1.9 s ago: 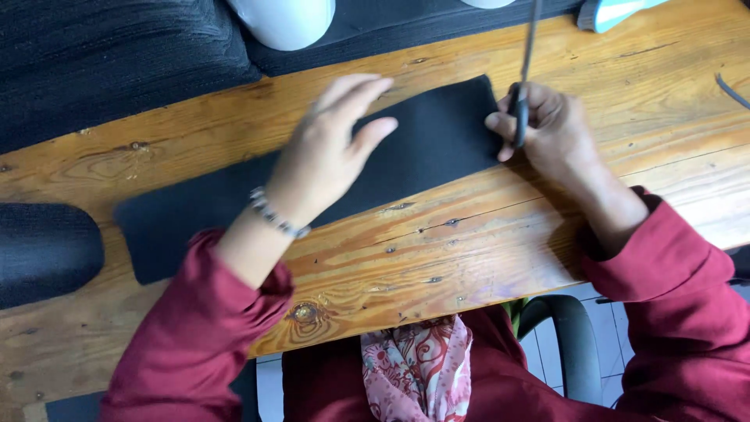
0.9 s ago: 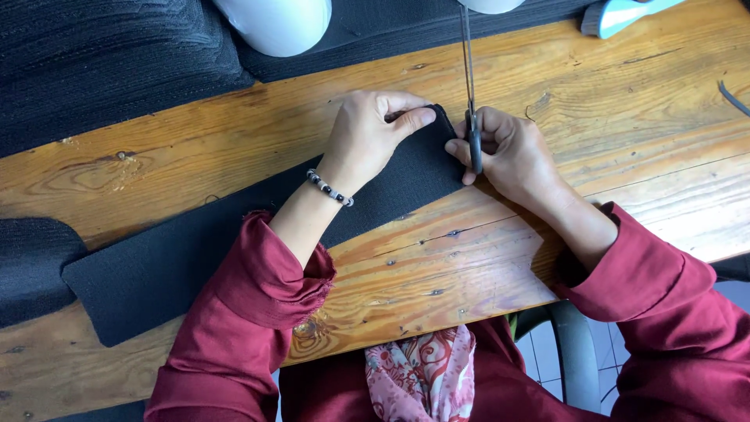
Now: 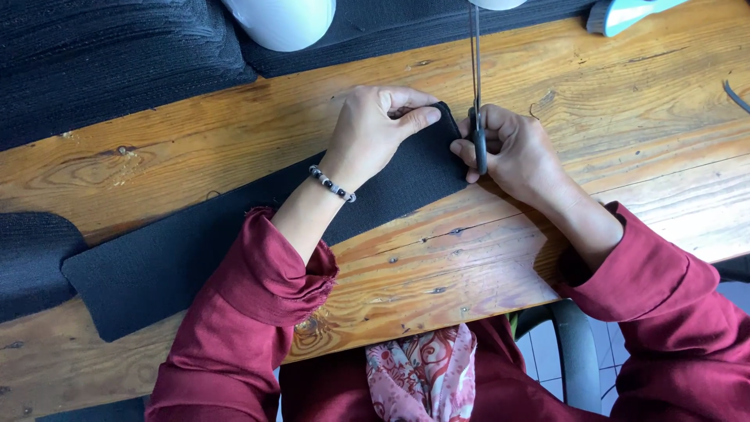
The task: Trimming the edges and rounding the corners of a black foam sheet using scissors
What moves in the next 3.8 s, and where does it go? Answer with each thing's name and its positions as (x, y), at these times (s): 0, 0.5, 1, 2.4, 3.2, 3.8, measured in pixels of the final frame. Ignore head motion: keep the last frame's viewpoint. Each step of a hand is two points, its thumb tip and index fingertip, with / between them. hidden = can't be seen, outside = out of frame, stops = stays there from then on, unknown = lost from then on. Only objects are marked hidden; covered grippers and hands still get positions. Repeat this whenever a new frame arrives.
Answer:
black foam sheets with embossed logo: (272, 223) (272, 222) (279, 217) (424, 126) stops
black-handled scissors: (477, 107) (477, 106) (478, 109) (664, 47) (653, 61) (652, 76)
left hand: (437, 108)/(440, 100) (437, 108)/(439, 100) (442, 105)/(444, 99) (217, 186)/(196, 141) (214, 186)/(206, 154) (210, 183)/(183, 138)
right hand: (453, 148)/(458, 141) (452, 148)/(457, 139) (455, 148)/(473, 146) (625, 71)/(644, 60) (623, 72)/(636, 63) (628, 67)/(640, 60)

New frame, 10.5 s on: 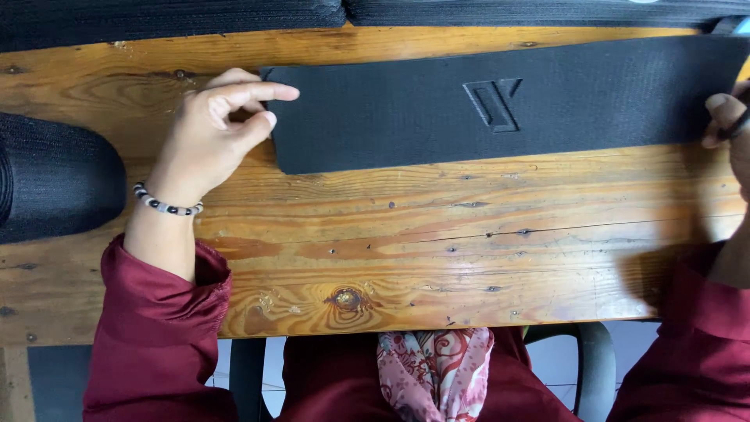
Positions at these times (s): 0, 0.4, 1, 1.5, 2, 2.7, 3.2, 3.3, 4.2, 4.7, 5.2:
black foam sheets with embossed logo: (506, 104) (460, 85) (448, 102) (468, 107) (494, 111) (485, 112) (486, 114) (485, 113) (406, 157) (372, 204) (353, 203)
black-handled scissors: (742, 122) (741, 67) (737, 79) outside outside outside outside outside (714, 117) (632, 136) (596, 135)
left hand: (271, 115)/(294, 96) (232, 88)/(242, 65) (214, 105)/(227, 81) (241, 124)/(243, 95) (260, 124)/(266, 99) (258, 127)/(259, 97) (258, 130)/(261, 99) (257, 130)/(261, 99) (237, 160)/(231, 118) (594, 146)/(587, 115) (565, 129)/(552, 131)
right hand: (714, 99)/(722, 96) (675, 90)/(692, 95) (663, 109)/(685, 114) (686, 102)/(705, 108) (708, 101)/(714, 93) (703, 95)/(725, 110) (701, 96)/(722, 108) (701, 97)/(722, 109) (632, 149)/(661, 157) (569, 176)/(589, 176) (548, 171)/(559, 172)

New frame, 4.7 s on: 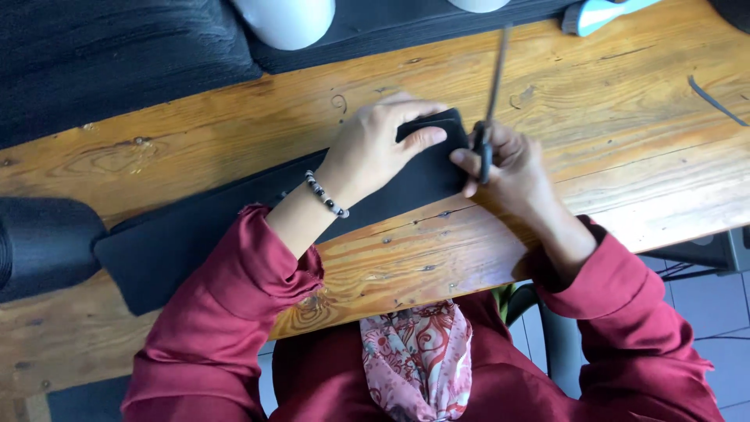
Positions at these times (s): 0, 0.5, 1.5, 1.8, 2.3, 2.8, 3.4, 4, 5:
black foam sheets with embossed logo: (293, 211) (281, 213) (280, 212) (284, 210) (285, 201) (284, 200) (284, 205) (316, 158) (391, 124)
black-handled scissors: (490, 117) (471, 121) (471, 119) (473, 122) (471, 120) (474, 115) (466, 102) (520, 79) (604, 42)
left hand: (442, 131)/(438, 109) (427, 123)/(425, 126) (432, 123)/(421, 126) (430, 120)/(422, 118) (434, 109)/(420, 111) (433, 109)/(419, 110) (434, 122)/(420, 114) (326, 140)/(321, 121) (213, 157)/(198, 159)
right hand: (454, 159)/(469, 156) (443, 157)/(453, 157) (442, 161)/(451, 161) (446, 164)/(456, 164) (445, 157)/(456, 155) (445, 154)/(455, 153) (438, 143)/(450, 145) (485, 116)/(503, 123) (560, 75)/(588, 88)

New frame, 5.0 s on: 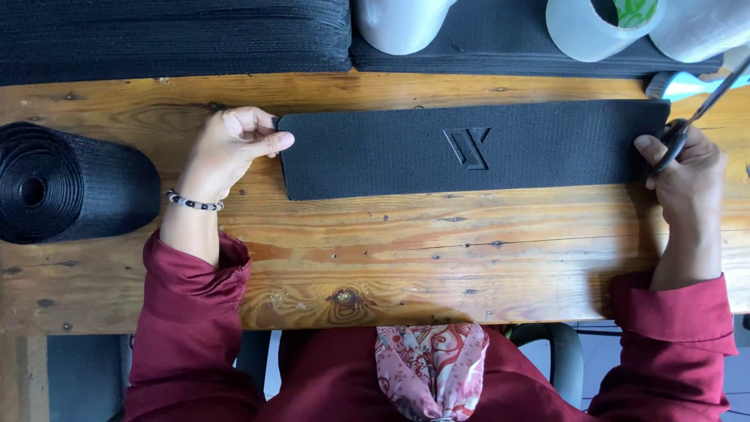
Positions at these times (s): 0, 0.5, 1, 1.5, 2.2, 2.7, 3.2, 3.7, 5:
black foam sheets with embossed logo: (472, 148) (471, 150) (469, 150) (465, 149) (414, 182) (367, 204) (334, 208) (338, 204) (317, 207)
black-handled scissors: (696, 117) (694, 116) (690, 117) (686, 118) (625, 135) (564, 143) (505, 132) (508, 123) (491, 113)
left hand: (290, 140)/(276, 139) (288, 141)/(274, 141) (287, 138)/(272, 140) (286, 136)/(276, 134) (237, 187)/(224, 180) (489, 174)/(486, 118) (492, 126)/(478, 131) (480, 126)/(477, 122) (486, 126)/(452, 131)
right hand: (640, 137)/(667, 156) (639, 137)/(663, 157) (637, 138)/(662, 157) (633, 139)/(658, 157) (579, 158)/(608, 175) (526, 175)/(547, 183) (487, 159)/(503, 167) (483, 156)/(495, 160) (471, 140)/(480, 143)

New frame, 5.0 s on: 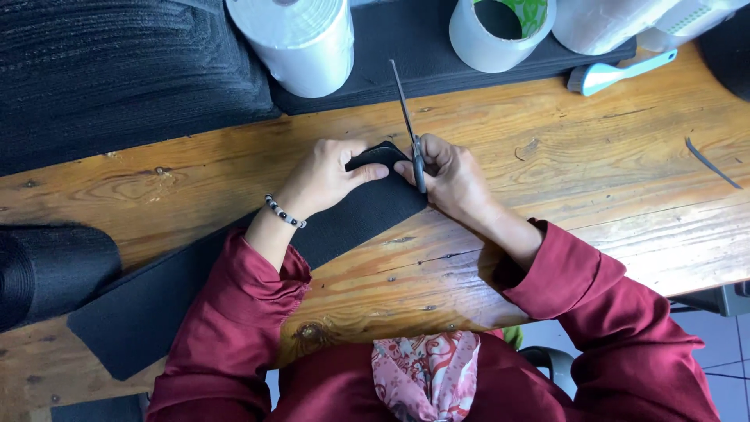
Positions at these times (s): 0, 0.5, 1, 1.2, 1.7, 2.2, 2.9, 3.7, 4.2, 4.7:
black-handled scissors: (412, 137) (411, 145) (423, 140) (429, 137) (436, 135) (422, 147) (422, 148) (405, 182) (400, 186) (405, 183)
left hand: (395, 156)/(368, 165) (377, 165)/(360, 166) (364, 158)/(354, 152) (365, 156)/(356, 150) (351, 146)/(344, 142) (354, 146)/(346, 145) (350, 143)/(344, 142) (322, 131)/(318, 131) (323, 133)/(319, 134) (327, 135)/(324, 137)
right hand: (399, 165)/(409, 167) (396, 175)/(413, 180) (405, 172)/(414, 171) (408, 173)/(415, 171) (404, 172)/(410, 172) (401, 181)/(409, 182) (395, 185)/(403, 184) (399, 217)/(403, 212) (393, 218)/(396, 220) (397, 216)/(403, 213)

